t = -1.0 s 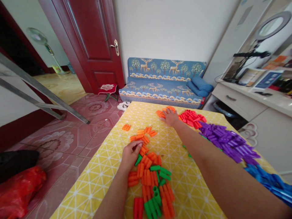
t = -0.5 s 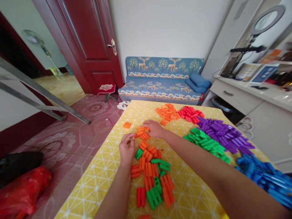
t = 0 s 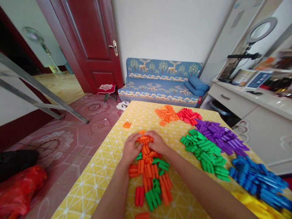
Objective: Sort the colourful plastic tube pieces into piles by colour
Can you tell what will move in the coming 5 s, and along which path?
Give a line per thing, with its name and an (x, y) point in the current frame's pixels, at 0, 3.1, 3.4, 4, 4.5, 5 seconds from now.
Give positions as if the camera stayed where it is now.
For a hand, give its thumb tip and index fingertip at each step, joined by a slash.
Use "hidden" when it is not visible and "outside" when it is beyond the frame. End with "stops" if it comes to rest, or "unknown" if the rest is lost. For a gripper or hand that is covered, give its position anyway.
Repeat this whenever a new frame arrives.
handful of orange tube pieces: (145, 139) (155, 145) (155, 145) (147, 142) (151, 142) (159, 137)
left hand: (140, 143)/(142, 136) (143, 142)/(143, 141) (142, 144)/(143, 139) (144, 140)/(144, 137) (148, 143)/(146, 140) (146, 139)/(147, 138)

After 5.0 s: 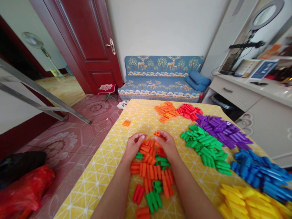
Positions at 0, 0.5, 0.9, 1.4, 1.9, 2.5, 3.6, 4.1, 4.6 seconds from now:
orange plastic tube piece: (126, 123) (126, 123) (129, 124) (149, 127) hidden hidden hidden hidden hidden
handful of orange tube pieces: (157, 134) (167, 143) (166, 141) (166, 139) (166, 132) (174, 132) (165, 106) hidden hidden
left hand: (145, 137)/(146, 136) (133, 132)/(136, 130) (131, 126)/(131, 122) (146, 125)/(150, 124) (164, 127)/(164, 127) (145, 137)/(144, 131) (146, 139)/(145, 132) stops
right hand: (155, 137)/(156, 133) (168, 133)/(165, 132) (167, 132)/(164, 131) (170, 129)/(166, 129) (163, 131)/(164, 126) (171, 129)/(174, 127) (163, 108)/(167, 103) (161, 113)/(161, 111) (150, 196)/(153, 157)

